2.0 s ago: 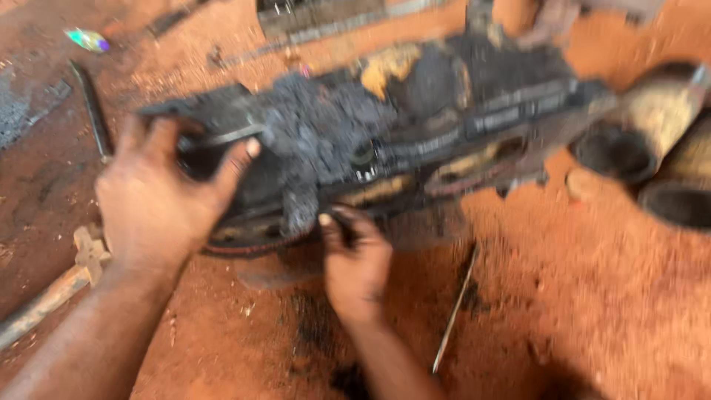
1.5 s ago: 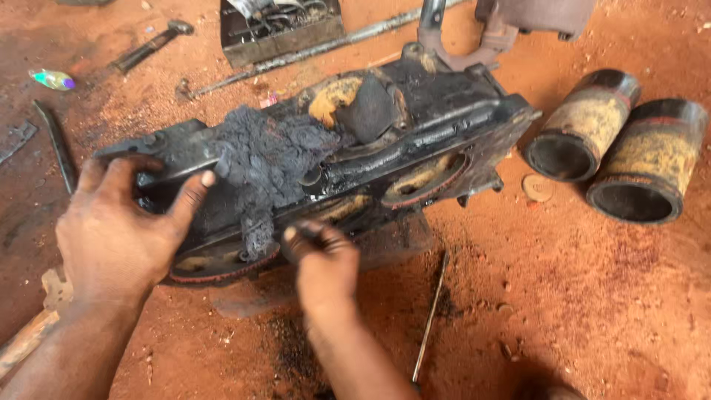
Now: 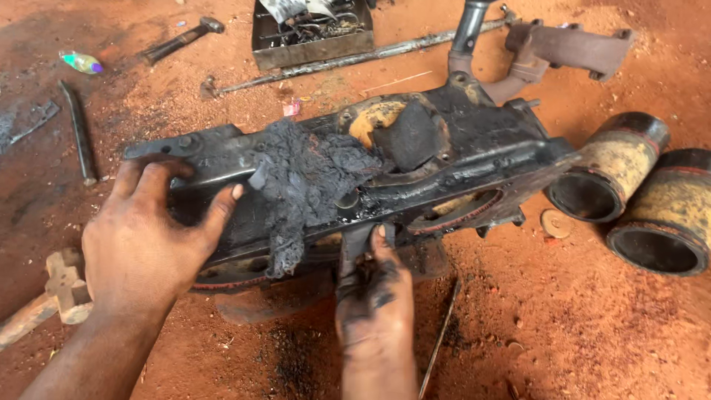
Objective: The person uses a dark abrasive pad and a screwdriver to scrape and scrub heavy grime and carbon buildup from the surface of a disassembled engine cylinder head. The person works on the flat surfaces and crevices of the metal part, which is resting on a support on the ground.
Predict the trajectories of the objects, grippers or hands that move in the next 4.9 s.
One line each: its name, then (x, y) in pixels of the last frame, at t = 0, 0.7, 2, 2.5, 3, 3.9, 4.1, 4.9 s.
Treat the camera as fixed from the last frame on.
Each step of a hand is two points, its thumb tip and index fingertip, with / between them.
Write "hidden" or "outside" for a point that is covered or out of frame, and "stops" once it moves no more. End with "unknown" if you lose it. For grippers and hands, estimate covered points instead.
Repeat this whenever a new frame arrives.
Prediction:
dark abrasive pad: (358, 244) (333, 249) hidden (379, 321) (359, 270) (389, 247) (390, 238) (388, 250)
left hand: (231, 194)/(181, 179) (239, 193)/(191, 179) (230, 207)/(182, 187) (348, 321)/(337, 308) (358, 261)/(358, 264) (400, 246)/(399, 234) (396, 248)/(398, 233) (397, 235)/(394, 229)
right hand: (378, 231)/(372, 232) (323, 250)/(329, 239) (333, 277)/(327, 269) (396, 299)/(390, 285) (453, 187)/(459, 191) (450, 129)/(450, 118) (450, 130)/(450, 117) (452, 136)/(457, 124)

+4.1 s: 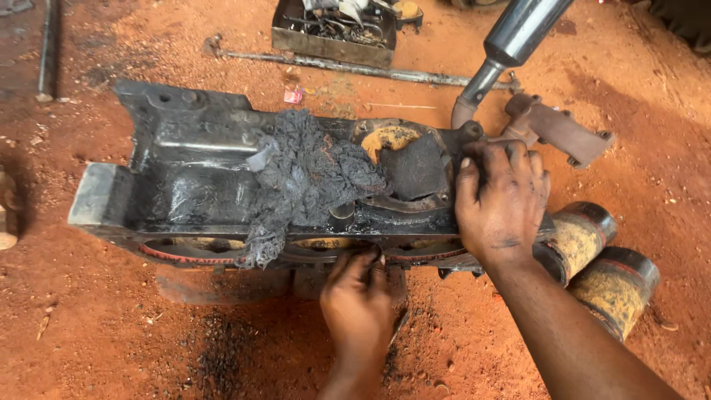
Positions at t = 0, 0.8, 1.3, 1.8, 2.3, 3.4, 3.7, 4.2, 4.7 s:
dark abrasive pad: (371, 257) (359, 274) (335, 274) (311, 273) (304, 266) (332, 278) (340, 277) (353, 275) (350, 301)
left hand: (374, 268)/(381, 253) (380, 256)/(379, 249) (356, 274)/(358, 253) (370, 253)/(368, 249) (337, 245)/(333, 241) (376, 258)/(377, 248) (338, 286)/(337, 262) (375, 250)/(368, 243) (331, 285)/(335, 267)
right hand: (468, 168)/(470, 154) (465, 173)/(473, 163) (470, 167)/(482, 158) (474, 176)/(479, 169) (480, 175)/(481, 166) (486, 175)/(487, 172) (481, 171)/(484, 163) (479, 173)/(483, 169) (475, 169)/(482, 158)

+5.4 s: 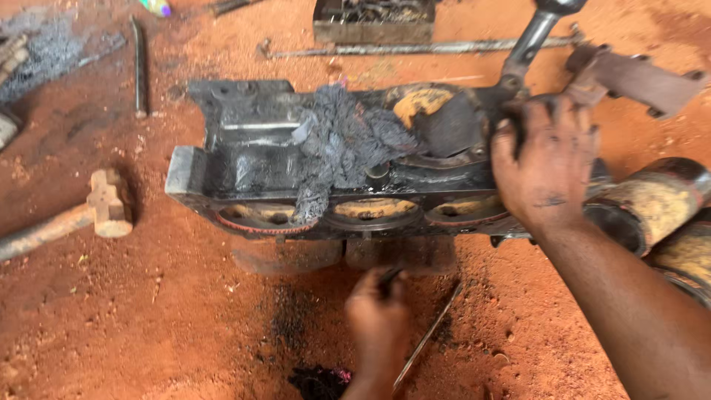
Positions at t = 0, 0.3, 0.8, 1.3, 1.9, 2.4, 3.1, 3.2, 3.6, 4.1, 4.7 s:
dark abrasive pad: (389, 280) (364, 298) (346, 311) (365, 293) outside (290, 389) (288, 333) (283, 322) (234, 115) (251, 125) (206, 127)
long blue-handled screwdriver: (414, 356) (414, 356) (414, 356) (414, 356) (414, 356) (414, 356) (414, 356) (414, 356) (416, 361) (381, 302) (436, 329)
left hand: (400, 279)/(403, 276) (375, 286)/(371, 282) (334, 273)/(337, 282) (265, 316)/(258, 287) (294, 293)/(311, 268) (284, 305)/(288, 286) (297, 293)/(284, 299) (282, 281)/(293, 274) (226, 104)/(220, 101) (249, 122)/(245, 126) (237, 118)/(238, 114)
right hand: (503, 131)/(517, 116) (463, 179)/(472, 171) (345, 299)/(359, 276) (360, 287)/(367, 287) (347, 324)/(349, 329) (319, 395)/(314, 372) (328, 322)/(328, 313) (354, 317)/(360, 316) (423, 342)/(449, 336) (383, 303)/(391, 275) (421, 296)/(416, 268)

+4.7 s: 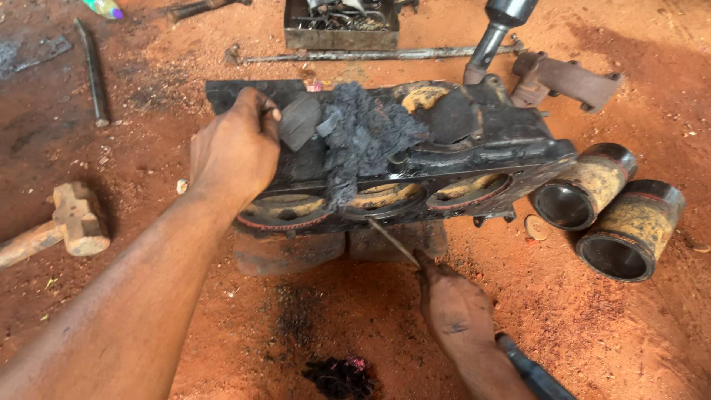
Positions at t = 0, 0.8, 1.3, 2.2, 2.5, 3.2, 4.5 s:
dark abrasive pad: (299, 120) (303, 120) (282, 111) (265, 117) (270, 112) (265, 115) (237, 125)
long blue-handled screwdriver: (461, 300) (487, 276) (515, 259) (480, 278) (477, 289) (352, 290) (420, 254)
left hand: (270, 117)/(266, 114) (269, 116)/(266, 113) (237, 107)/(244, 106) (225, 108)/(223, 108) (225, 105)/(223, 112) (226, 109)/(220, 109) (229, 116)/(232, 116)
right hand: (436, 276)/(425, 253) (426, 243)/(411, 230) (455, 243)/(428, 228) (414, 253)/(408, 234) (425, 256)/(416, 237) (350, 289)/(348, 276) (356, 248)/(344, 241)

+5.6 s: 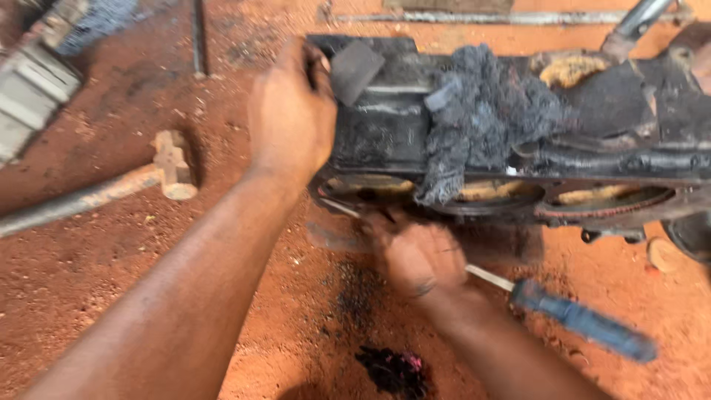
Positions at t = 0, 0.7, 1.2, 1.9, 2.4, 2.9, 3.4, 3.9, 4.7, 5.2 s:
dark abrasive pad: (354, 71) (358, 69) (359, 69) (359, 62) (418, 163) (379, 217) (353, 217) (339, 201) (335, 214) hidden
long blue-handled screwdriver: (487, 277) (378, 245) (375, 240) (390, 283) stops
left hand: (318, 64)/(316, 65) (326, 61)/(324, 63) (323, 66)/(322, 67) (329, 64)/(315, 23) (400, 110)/(405, 102) (336, 93)/(322, 70) (331, 91)/(326, 81) (327, 87)/(322, 81) (326, 88)/(324, 82) (324, 95)/(322, 86)
right hand: (373, 223)/(392, 205) (385, 257)/(382, 235) (374, 242)/(382, 231) (348, 277)/(346, 255) (433, 155)/(436, 133) (371, 226)/(377, 222) (345, 218)/(346, 206) (330, 209)/(330, 192) (327, 212)/(331, 204) (331, 219)/(343, 201)

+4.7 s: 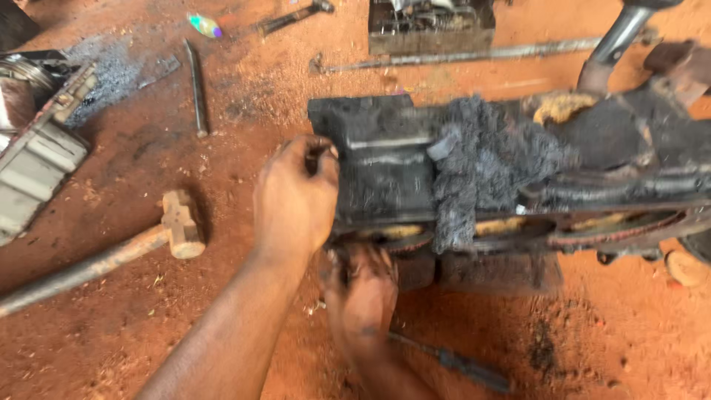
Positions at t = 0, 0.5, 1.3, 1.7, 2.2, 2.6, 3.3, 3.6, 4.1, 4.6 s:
dark abrasive pad: (342, 264) hidden hidden (414, 280) (415, 247) (403, 216) (382, 241) (377, 248) (416, 257) (417, 250)
left hand: (327, 153)/(324, 146) (327, 159)/(323, 149) (328, 155)/(323, 146) (333, 153)/(328, 147) (379, 165)/(360, 148) (377, 259)/(373, 238) (363, 331)/(375, 295) (383, 275)/(382, 249) (410, 277)/(402, 257) (414, 269)/(402, 246)
right hand: (335, 264)/(337, 255) (339, 271)/(350, 251) (367, 265)/(367, 259) (400, 290)/(401, 276) (437, 267)/(445, 246) (474, 181)/(499, 153) (428, 150)/(441, 97) (432, 150)/(447, 106) (427, 146)/(443, 109) (426, 141)/(445, 108)

